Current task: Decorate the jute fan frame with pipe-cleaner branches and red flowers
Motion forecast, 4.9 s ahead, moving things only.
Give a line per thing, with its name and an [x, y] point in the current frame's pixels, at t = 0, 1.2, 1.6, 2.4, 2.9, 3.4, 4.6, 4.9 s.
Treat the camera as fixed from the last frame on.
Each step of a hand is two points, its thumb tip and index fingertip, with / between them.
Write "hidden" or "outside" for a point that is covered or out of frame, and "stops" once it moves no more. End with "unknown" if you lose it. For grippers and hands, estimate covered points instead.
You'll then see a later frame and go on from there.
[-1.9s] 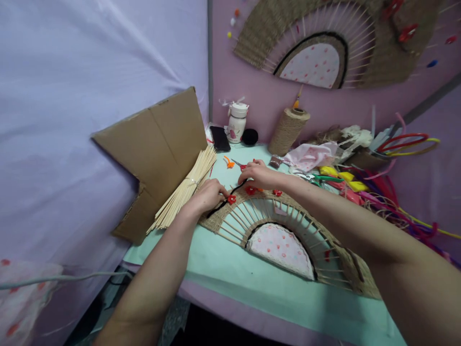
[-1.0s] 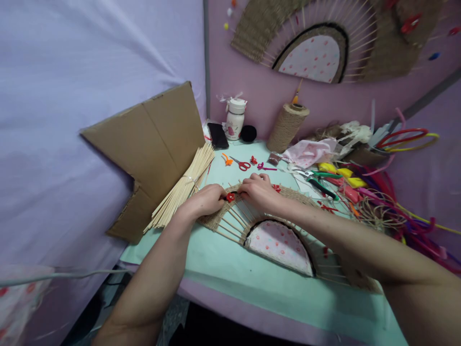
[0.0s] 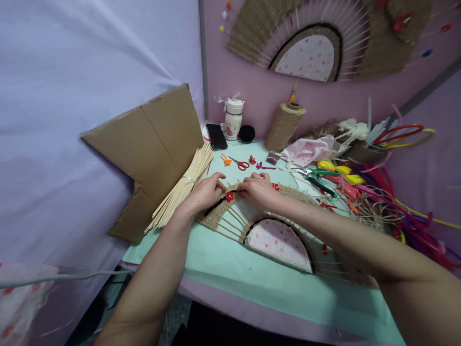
black pipe cleaner: [230, 192] [227, 191] [228, 190] [230, 182] [228, 182] [231, 182] [222, 185] [223, 186]
floral-patterned hot glue gun: hidden hidden hidden [427, 287] [413, 277] [354, 207] [243, 178] [242, 179]
left hand: [219, 191]/[227, 179] [224, 189]/[229, 181] [228, 188]/[230, 180] [233, 185]/[229, 186] [232, 185]/[228, 185] [231, 186]/[231, 188] [223, 188]/[226, 189] [223, 187]/[226, 189]
right hand: [242, 191]/[239, 194] [241, 183]/[237, 186] [240, 181]/[234, 180] [372, 227]/[365, 223] [424, 296]/[414, 271] [348, 214]/[338, 226] [241, 187]/[255, 196] [241, 188]/[255, 196]

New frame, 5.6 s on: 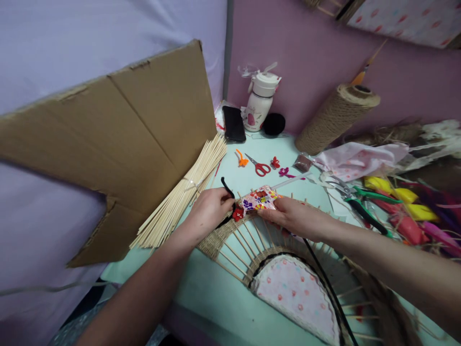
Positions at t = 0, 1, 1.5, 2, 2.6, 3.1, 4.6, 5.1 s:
black pipe cleaner: [233, 197] [237, 200] [242, 200] [240, 208] [236, 207] [234, 209] [231, 213] [236, 209]
floral-patterned hot glue gun: [259, 200] [276, 204] outside hidden hidden hidden hidden hidden
left hand: [232, 200]/[235, 202] [236, 201]/[238, 205] [235, 199]/[236, 195] [219, 204]/[230, 201] [223, 210]/[234, 214] [226, 208]/[236, 210] [225, 209]/[240, 210] [220, 210]/[231, 214]
right hand: [253, 209]/[272, 223] [273, 215]/[292, 228] outside unknown

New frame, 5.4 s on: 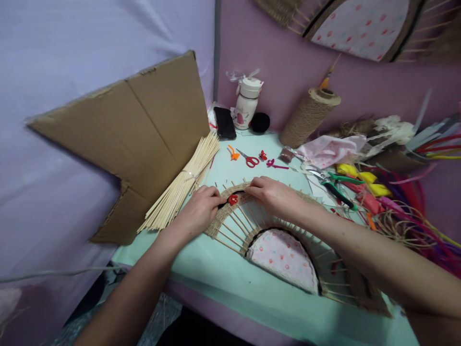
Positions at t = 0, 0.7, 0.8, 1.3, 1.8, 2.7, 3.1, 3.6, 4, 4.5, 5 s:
left hand: [219, 203]/[228, 204] [223, 204]/[229, 202] [223, 203]/[229, 202] [224, 200]/[231, 196] [223, 200]/[232, 196] [224, 199]/[231, 196] [223, 199]/[236, 192] [222, 199]/[235, 193] [222, 199]/[234, 195] [221, 200]/[234, 195] [218, 196]/[229, 182]
right hand: [252, 196]/[245, 195] [249, 199]/[241, 199] [249, 200]/[240, 200] [249, 198]/[240, 197] [248, 200]/[235, 198] [248, 201]/[237, 199] [257, 200]/[250, 198] [256, 192]/[256, 195] [253, 189]/[254, 192] [241, 189]/[245, 189] [240, 184]/[241, 185]

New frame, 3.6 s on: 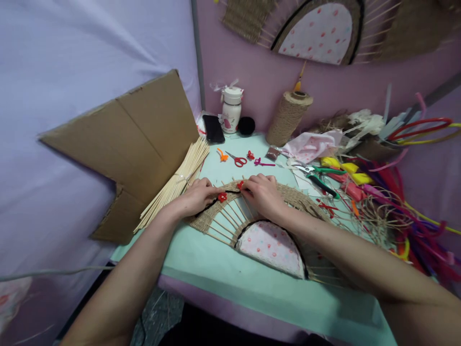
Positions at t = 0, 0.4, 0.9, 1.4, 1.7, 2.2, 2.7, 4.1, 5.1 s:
left hand: [213, 198]/[225, 192] [213, 198]/[224, 193] [212, 199]/[224, 194] [207, 195]/[217, 181] [239, 213]/[245, 210] [243, 210]/[245, 205] [246, 207]/[245, 202] [251, 209]/[246, 201] [254, 209]/[245, 199]
right hand: [243, 188]/[243, 192] [240, 186]/[242, 189] [230, 187]/[233, 187] [229, 183]/[230, 184] [233, 183]/[234, 185] [240, 177]/[234, 180] [241, 178]/[240, 180] [243, 178]/[242, 179] [385, 270]/[372, 260]

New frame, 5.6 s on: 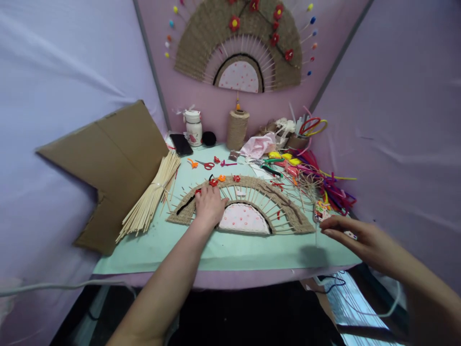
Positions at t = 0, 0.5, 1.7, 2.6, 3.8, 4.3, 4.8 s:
right hand: [322, 230]/[318, 231] [248, 200]/[248, 203] [213, 182]/[214, 185] [218, 181]/[218, 184] [207, 183]/[210, 184] stops

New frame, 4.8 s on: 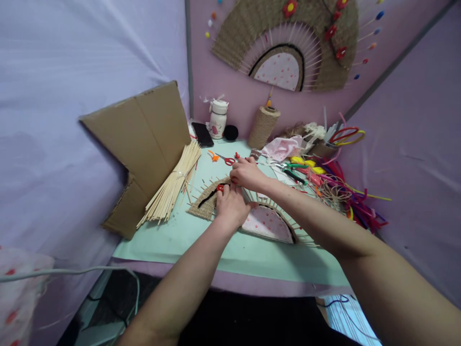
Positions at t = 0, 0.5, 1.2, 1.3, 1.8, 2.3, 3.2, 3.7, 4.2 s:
left hand: [256, 197]/[240, 188] [256, 198]/[239, 187] [216, 191]/[216, 183] [215, 192]/[216, 182] [211, 196]/[212, 174] [217, 191]/[212, 175] stops
right hand: [233, 178]/[234, 180] [232, 179]/[233, 182] [228, 176]/[221, 175] [228, 178]/[222, 180] [225, 183]/[220, 186] [224, 183]/[221, 186] [226, 182]/[221, 178] stops

